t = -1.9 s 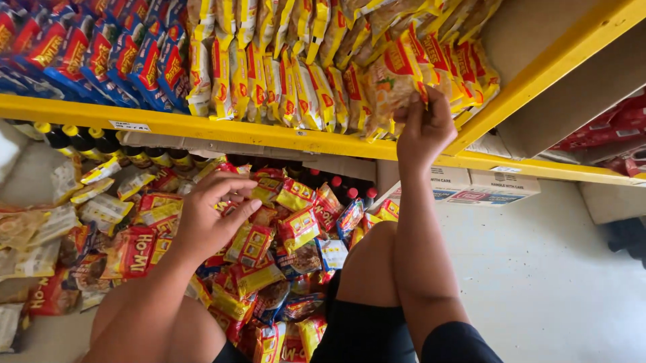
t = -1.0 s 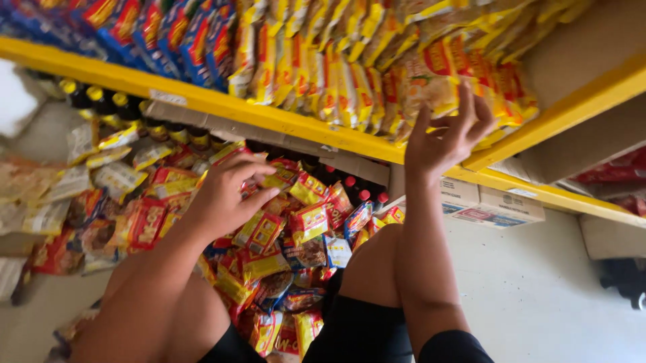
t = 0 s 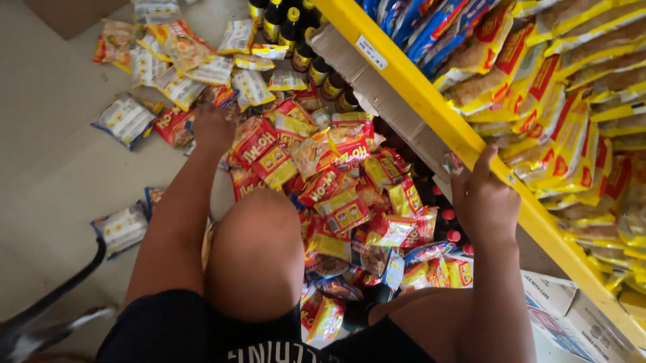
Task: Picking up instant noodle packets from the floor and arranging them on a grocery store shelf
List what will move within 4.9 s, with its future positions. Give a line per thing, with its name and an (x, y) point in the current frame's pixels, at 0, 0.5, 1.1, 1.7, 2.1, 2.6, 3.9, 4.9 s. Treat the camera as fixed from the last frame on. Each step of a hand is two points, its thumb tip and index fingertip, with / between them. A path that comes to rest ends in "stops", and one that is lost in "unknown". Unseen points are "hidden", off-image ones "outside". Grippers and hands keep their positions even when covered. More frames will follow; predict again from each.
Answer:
yellow instant noodle packet: (252, 88) (252, 88) (370, 76) (486, 192) (469, 138) outside outside outside
left hand: (235, 120)/(227, 110) (268, 109)/(251, 96) (358, 74)/(355, 53) (481, 211)/(492, 142) (475, 155)/(469, 137) (506, 180)/(497, 149) (399, 77)/(397, 79) (288, 78)/(292, 61)
right hand: (451, 174)/(493, 145) (444, 179)/(492, 144) (474, 178)/(485, 165) (517, 225)/(521, 210) (510, 218)/(541, 178) outside (554, 200)/(582, 189) (508, 187)/(526, 207)

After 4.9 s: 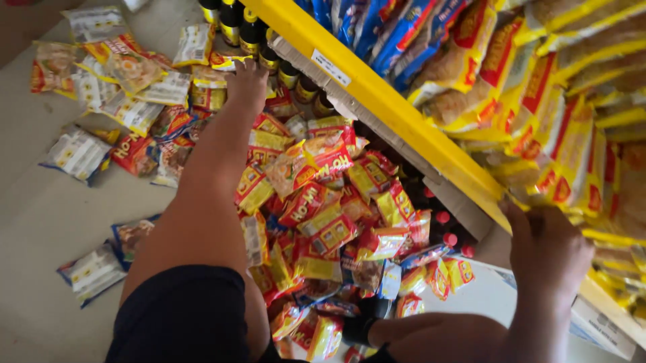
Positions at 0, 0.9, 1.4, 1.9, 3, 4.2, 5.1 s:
yellow instant noodle packet: (228, 63) (256, 79) (346, 181) (429, 223) (483, 212) outside outside
yellow instant noodle packet: hidden hidden (304, 201) (334, 246) stops
left hand: (258, 92)/(260, 73) (237, 79)/(238, 73) (330, 171)/(320, 172) (407, 223)/(402, 217) (467, 213)/(459, 180) outside outside
right hand: (509, 205)/(530, 225) (531, 222)/(538, 241) (519, 219)/(541, 235) (525, 263)/(502, 247) (533, 292)/(531, 222) outside outside

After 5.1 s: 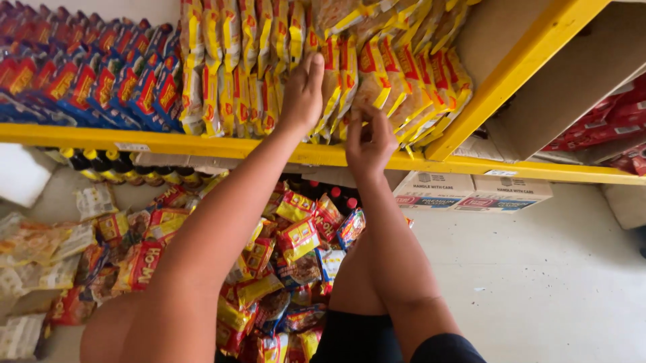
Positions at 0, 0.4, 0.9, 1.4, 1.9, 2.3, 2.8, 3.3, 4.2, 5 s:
yellow instant noodle packet: (329, 81) hidden hidden hidden hidden (265, 95) stops
yellow instant noodle packet: (239, 235) (239, 235) (239, 235) (228, 240) (198, 219) (192, 184) (149, 163) (277, 81) hidden hidden
yellow instant noodle packet: (216, 267) (216, 267) (216, 267) (216, 267) (216, 267) (216, 267) (216, 267) (216, 267) (216, 267) (196, 274)
left hand: (316, 58)/(322, 74) (195, 144)/(197, 136) (155, 185)/(156, 187) (156, 183)/(151, 196) (163, 189)/(172, 187) (190, 199)/(194, 185) (156, 181)/(144, 132) (294, 113)/(264, 62) (209, 169)/(184, 147) (144, 207)/(137, 200)
right hand: (359, 118)/(360, 107) (289, 176)/(287, 175) (277, 235)/(270, 225) (250, 250)/(234, 237) (232, 196)/(241, 207) (245, 164)/(251, 179) (228, 177)/(204, 157) (237, 222)/(238, 220) (262, 239)/(263, 227) (224, 274)/(225, 264)

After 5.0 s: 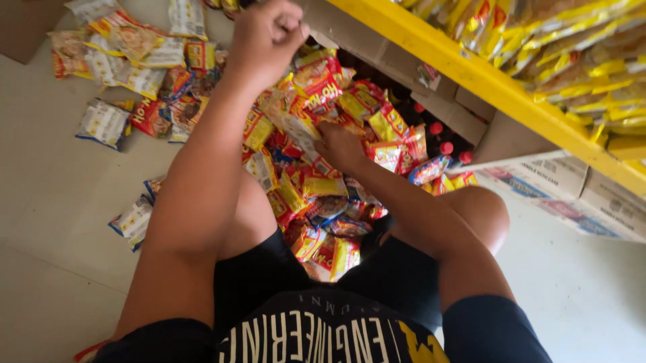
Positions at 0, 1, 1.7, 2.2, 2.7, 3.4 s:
yellow instant noodle packet: (301, 134) (428, 40) outside outside outside hidden
left hand: (305, 32)/(301, 19) (385, 109)/outside (552, 1)/outside outside outside (87, 146)/(76, 148)
right hand: (320, 145)/(324, 136) (466, 40)/(461, 12) (378, 99)/(383, 84) (381, 105)/(380, 96) (387, 102)/(389, 82) (450, 64)/(472, 68)

